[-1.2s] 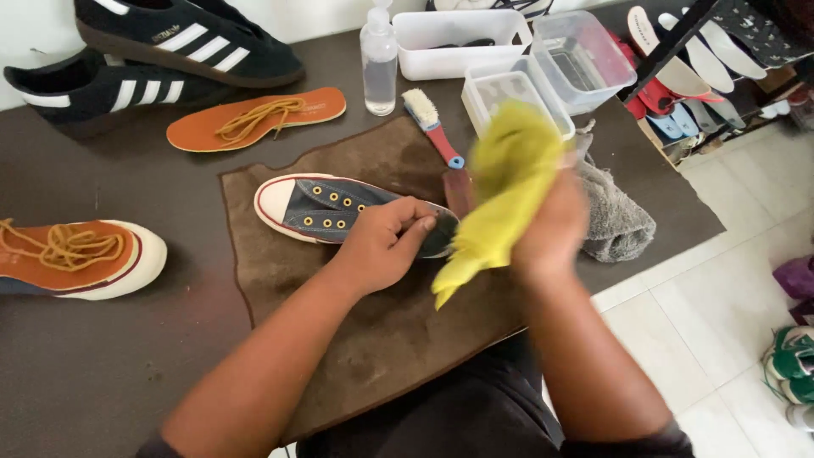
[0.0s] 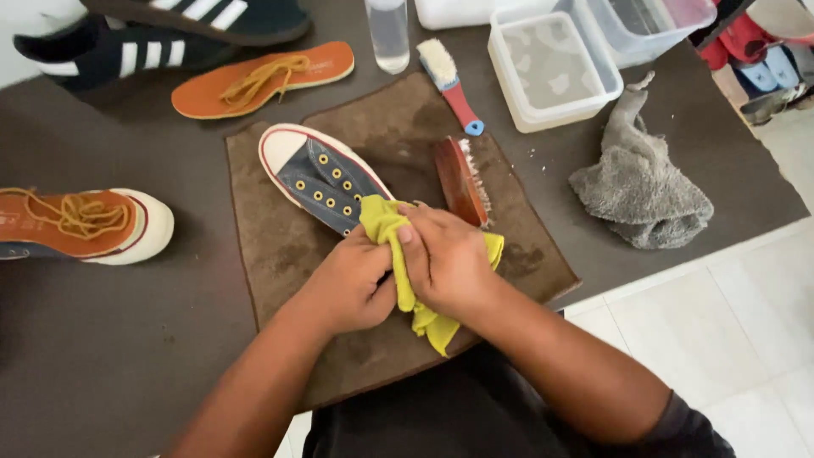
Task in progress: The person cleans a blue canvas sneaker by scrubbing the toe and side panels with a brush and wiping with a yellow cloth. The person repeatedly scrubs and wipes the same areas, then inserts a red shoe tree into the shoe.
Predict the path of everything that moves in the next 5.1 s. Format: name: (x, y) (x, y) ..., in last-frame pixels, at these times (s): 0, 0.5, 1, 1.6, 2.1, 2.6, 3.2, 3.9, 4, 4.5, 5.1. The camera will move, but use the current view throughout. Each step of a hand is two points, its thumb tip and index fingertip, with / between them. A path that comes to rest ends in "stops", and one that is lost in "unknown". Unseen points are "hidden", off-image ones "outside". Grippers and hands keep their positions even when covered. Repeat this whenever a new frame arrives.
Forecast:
blue canvas sneaker with white toe cap: (346, 197) (335, 199) (342, 199) (352, 205) (348, 208) (347, 209) (338, 213) (347, 207) (348, 204) (318, 232) (336, 222)
yellow cloth: (410, 261) (403, 258) (430, 240) (766, 168) (749, 186) stops
left hand: (408, 265)/(405, 275) (412, 261)/(399, 274) (413, 263)/(406, 267) (363, 231)/(357, 225) (334, 225)/(331, 197) (327, 226)/(324, 205) (322, 221)/(300, 235) (367, 238)/(352, 222) (361, 234)/(357, 231) (270, 116)/(274, 105) (349, 220)/(360, 195)
right hand: (396, 233)/(389, 211) (400, 255)/(398, 203) (460, 233)/(460, 211) outside/(788, 129) (681, 189)/(683, 161) (401, 236)/(401, 206) (388, 247)/(396, 204) (399, 196)/(391, 148) (399, 194)/(391, 153) (371, 256)/(357, 245) (238, 321)/(237, 272)

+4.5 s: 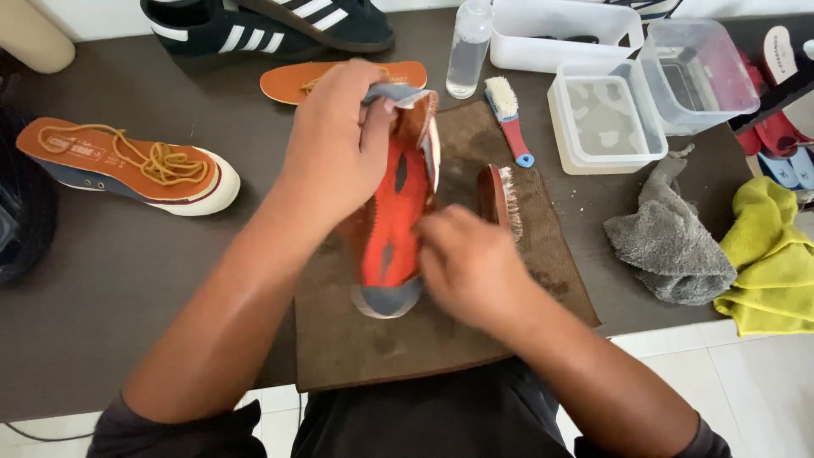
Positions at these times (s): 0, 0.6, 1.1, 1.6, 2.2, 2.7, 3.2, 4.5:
blue canvas sneaker with white toe cap: (397, 210) (413, 205) (416, 199) (410, 197) (413, 194) (411, 195) (406, 197) (401, 203)
brown wooden shoe brush: (500, 204) (500, 204) (500, 204) (500, 204) (504, 194) (517, 191) (626, 78) (658, 49)
left hand: (382, 102)/(386, 94) (433, 203)/(444, 184) (407, 189)/(392, 120) (422, 169)/(382, 78) (409, 207)/(381, 112) (406, 179)/(411, 177) (380, 163)/(397, 161) (378, 172)/(396, 166)
right hand: (430, 243)/(420, 231) (298, 277)/(301, 235) (358, 363)/(332, 332) (470, 263)/(480, 224) (497, 246)/(506, 195) (513, 224)/(531, 198) (625, 112)/(645, 56) (640, 80)/outside

